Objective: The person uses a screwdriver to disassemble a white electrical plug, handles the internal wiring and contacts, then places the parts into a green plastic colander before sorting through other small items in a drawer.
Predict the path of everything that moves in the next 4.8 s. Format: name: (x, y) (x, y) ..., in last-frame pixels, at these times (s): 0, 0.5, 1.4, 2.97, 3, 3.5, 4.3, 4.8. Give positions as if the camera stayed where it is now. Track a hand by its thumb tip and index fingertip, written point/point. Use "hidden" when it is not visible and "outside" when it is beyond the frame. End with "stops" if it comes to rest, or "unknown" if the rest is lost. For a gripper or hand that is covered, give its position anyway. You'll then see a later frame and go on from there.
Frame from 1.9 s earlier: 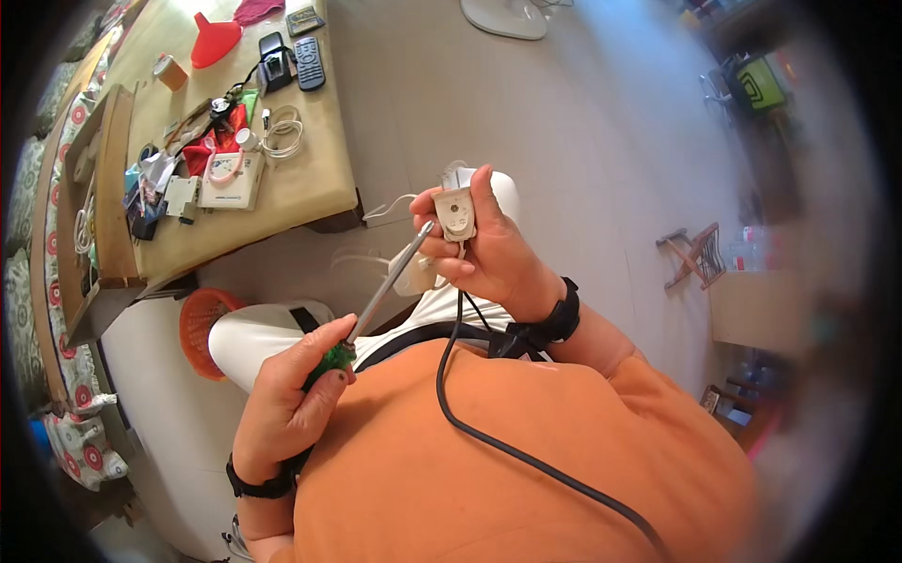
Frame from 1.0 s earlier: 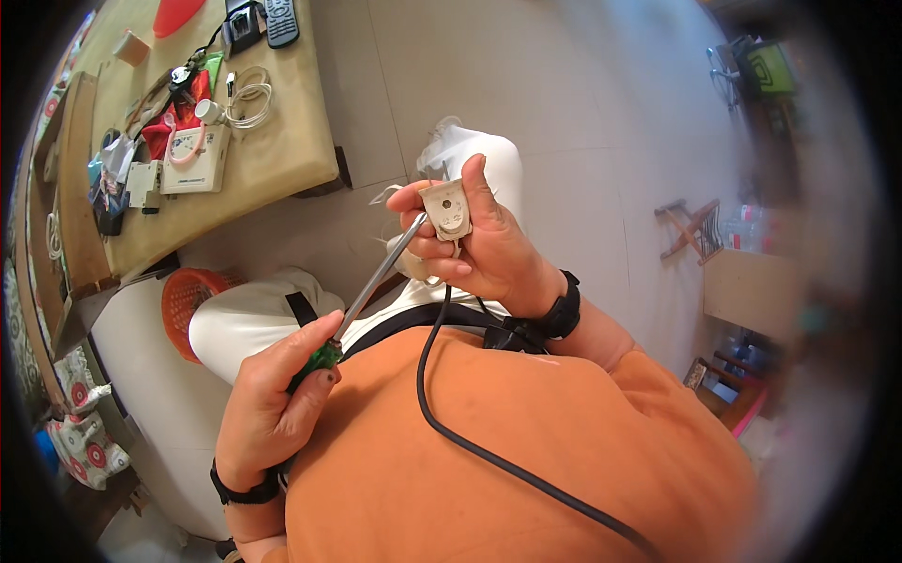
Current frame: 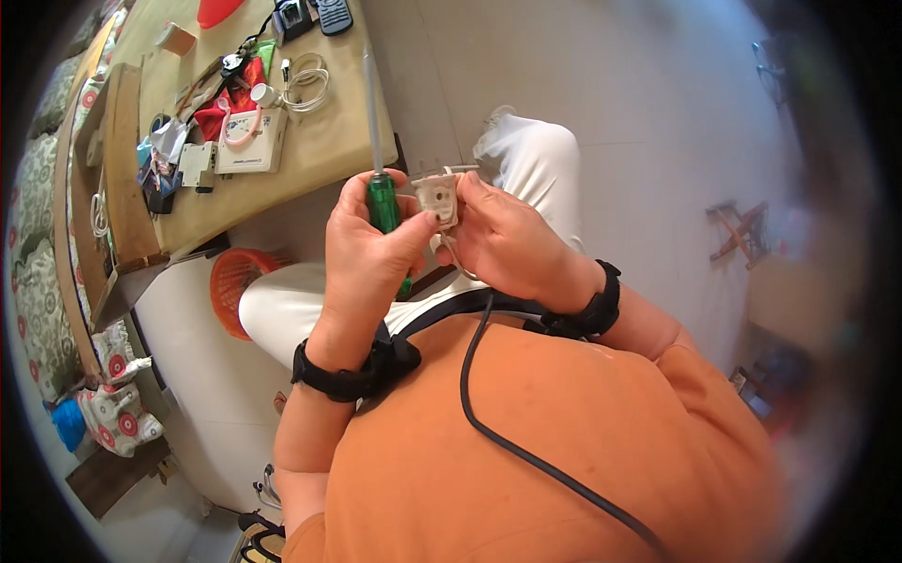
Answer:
green-handled screwdriver: (379, 172) (381, 178) (435, 167) (433, 249) (433, 249) (433, 248) (431, 243) (432, 264)
white electrical plug with cord: (437, 201) (440, 210) (485, 203) (524, 162) (524, 162) (519, 161) stops
left hand: (436, 214)/(404, 182) (431, 221)/(403, 188) (476, 208)/(453, 184) (408, 288)/(431, 231) (408, 288)/(431, 232) (399, 289)/(427, 237) (405, 287)/(428, 236) (415, 289)/(439, 256)
right hand: (466, 168)/(419, 191) (464, 197)/(430, 202) (509, 181)/(466, 186) (549, 148)/(509, 137) (550, 149)/(510, 137) (542, 155)/(511, 135) (529, 163)/(496, 144) (534, 157)/(499, 141)

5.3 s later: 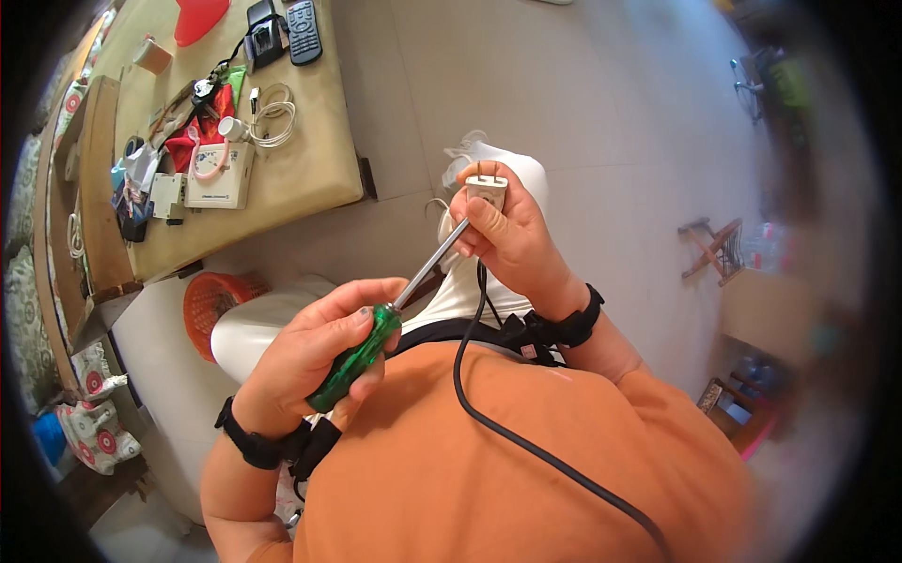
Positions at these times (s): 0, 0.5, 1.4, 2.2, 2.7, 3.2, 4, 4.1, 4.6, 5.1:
green-handled screwdriver: (397, 304) (389, 296) (392, 300) (398, 303) (394, 303) (386, 300) (381, 299) (384, 303) (379, 309) (372, 301)
white electrical plug with cord: (485, 194) (485, 198) (491, 207) (487, 206) (482, 211) (481, 215) (474, 212) (475, 211) (469, 213) (468, 214)
left hand: (366, 313)/(399, 292) (350, 357)/(362, 309) (360, 355)/(352, 310) (367, 358)/(360, 307) (362, 345)/(356, 312) (350, 350)/(345, 312) (347, 349)/(342, 312) (351, 362)/(347, 319) (356, 353)/(349, 326) (355, 345)/(344, 317)
right hand: (472, 199)/(461, 181) (513, 177)/(468, 174) (504, 206)/(474, 187) (507, 197)/(472, 185) (504, 197)/(469, 188) (505, 198)/(467, 191) (497, 194)/(462, 188) stops

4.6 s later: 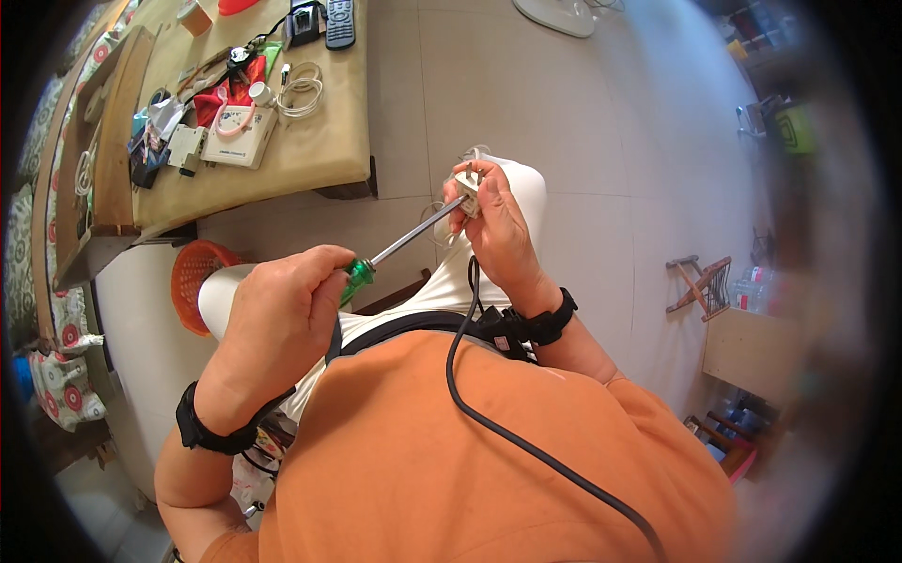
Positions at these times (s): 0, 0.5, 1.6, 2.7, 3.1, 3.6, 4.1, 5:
green-handled screwdriver: (374, 263) (367, 255) (383, 255) (381, 263) (384, 273) (387, 259) (371, 248) (370, 243)
white electrical plug with cord: (468, 193) (466, 195) (472, 191) (480, 190) (491, 191) (484, 195) (477, 202) (473, 208)
left hand: (344, 304)/(341, 275) (344, 297)/(339, 264) (358, 295)/(352, 257) (347, 287)/(356, 276) (361, 304)/(356, 284) (358, 306)/(349, 269) (334, 277)/(340, 260) (326, 266)/(334, 244)
right hand: (493, 174)/(457, 173) (492, 174)/(456, 173) (495, 171)/(463, 171) (511, 172)/(466, 168) (524, 182)/(477, 168) (509, 176)/(467, 165) (485, 199)/(459, 172) (484, 207)/(457, 182)

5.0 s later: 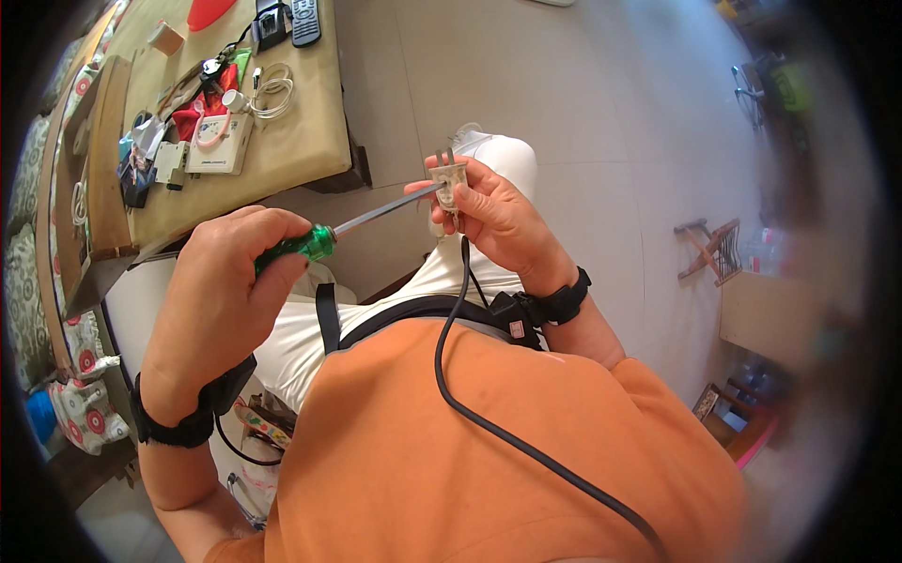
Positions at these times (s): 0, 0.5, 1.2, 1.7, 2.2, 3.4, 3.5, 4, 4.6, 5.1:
green-handled screwdriver: (335, 232) (339, 238) (343, 232) (331, 216) (321, 235) (300, 272) (307, 274) (316, 276) (325, 277) (324, 283)
white electrical plug with cord: (450, 186) (451, 187) (451, 187) (450, 193) (458, 203) (443, 209) (443, 210) (443, 212) (444, 206) (440, 212)
left hand: (293, 260)/(300, 238) (300, 267)/(307, 247) (298, 268)/(308, 230) (283, 233)/(291, 217) (268, 255)/(289, 239) (258, 319)/(264, 268) (262, 321)/(269, 270) (274, 323)/(280, 274) (283, 323)/(291, 281) (296, 321)/(295, 284)
right hand: (459, 183)/(431, 161) (463, 185)/(432, 161) (468, 182)/(431, 166) (476, 177)/(432, 186) (481, 208)/(440, 186) (464, 208)/(417, 183) (464, 208)/(419, 182) (460, 216)/(419, 184) (443, 231)/(429, 178) (440, 241)/(425, 192)

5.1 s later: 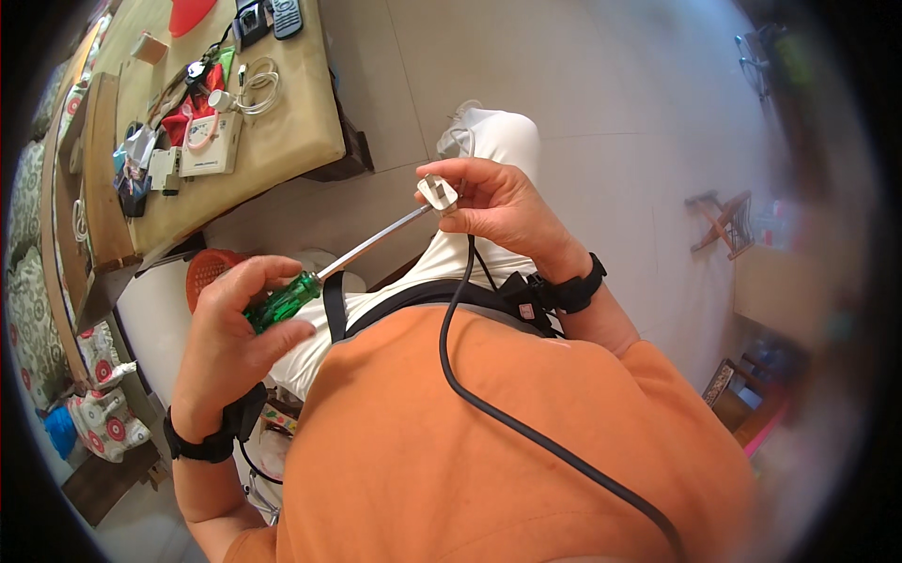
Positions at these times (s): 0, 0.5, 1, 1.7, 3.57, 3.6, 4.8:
green-handled screwdriver: (321, 276) (321, 272) (318, 256) (323, 236) (330, 241) (331, 244) (328, 253)
left hand: (295, 317)/(292, 280) (294, 316)/(289, 278) (276, 293)/(280, 258) (273, 279)/(275, 245) (285, 281)/(289, 232) (288, 282)/(291, 233) (292, 295)/(289, 260)
right hand: (440, 224)/(422, 174) (438, 222)/(417, 182) (437, 215)/(417, 189) (447, 201)/(428, 184) (440, 226)/(443, 180) (439, 226)/(442, 180) (439, 225)/(435, 176)

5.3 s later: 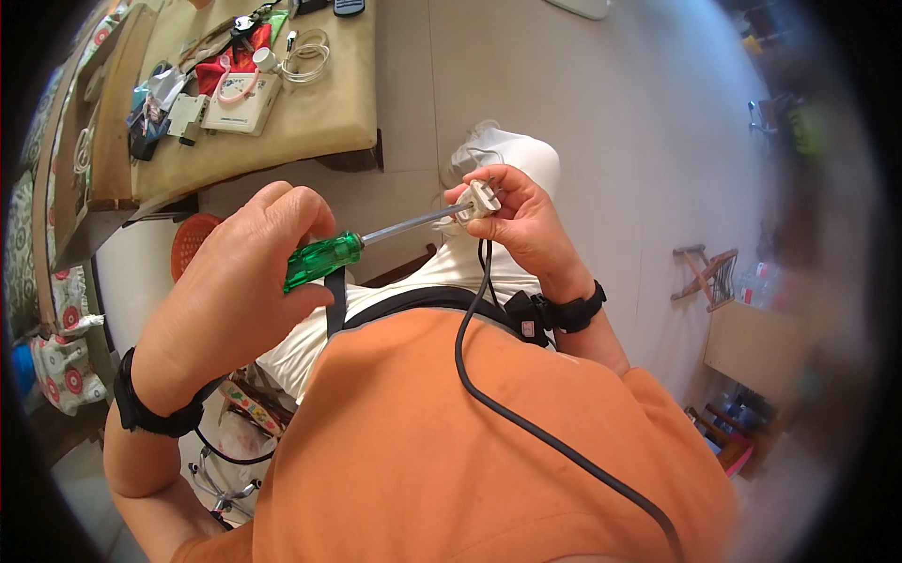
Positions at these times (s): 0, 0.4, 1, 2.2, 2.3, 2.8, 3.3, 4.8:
green-handled screwdriver: (362, 241) (352, 240) (310, 242) (319, 279) (323, 279) (338, 286) (346, 279) (342, 288)
white electrical plug with cord: (478, 201) (476, 195) (480, 190) (472, 201) (473, 203) (475, 204) (484, 213) (411, 249)
left hand: (315, 276)/(318, 242) (316, 275)/(312, 250) (263, 256)/(278, 270) (284, 329)/(285, 277) (288, 330)/(288, 279) (294, 339)/(301, 282) (303, 332)/(306, 279) (340, 317)/(340, 295)
right hand: (468, 225)/(469, 180) (467, 219)/(466, 172) (484, 205)/(466, 156) (477, 223)/(454, 165) (476, 226)/(454, 168) (469, 237)/(459, 173) (472, 246)/(466, 191) (405, 282)/(387, 214)

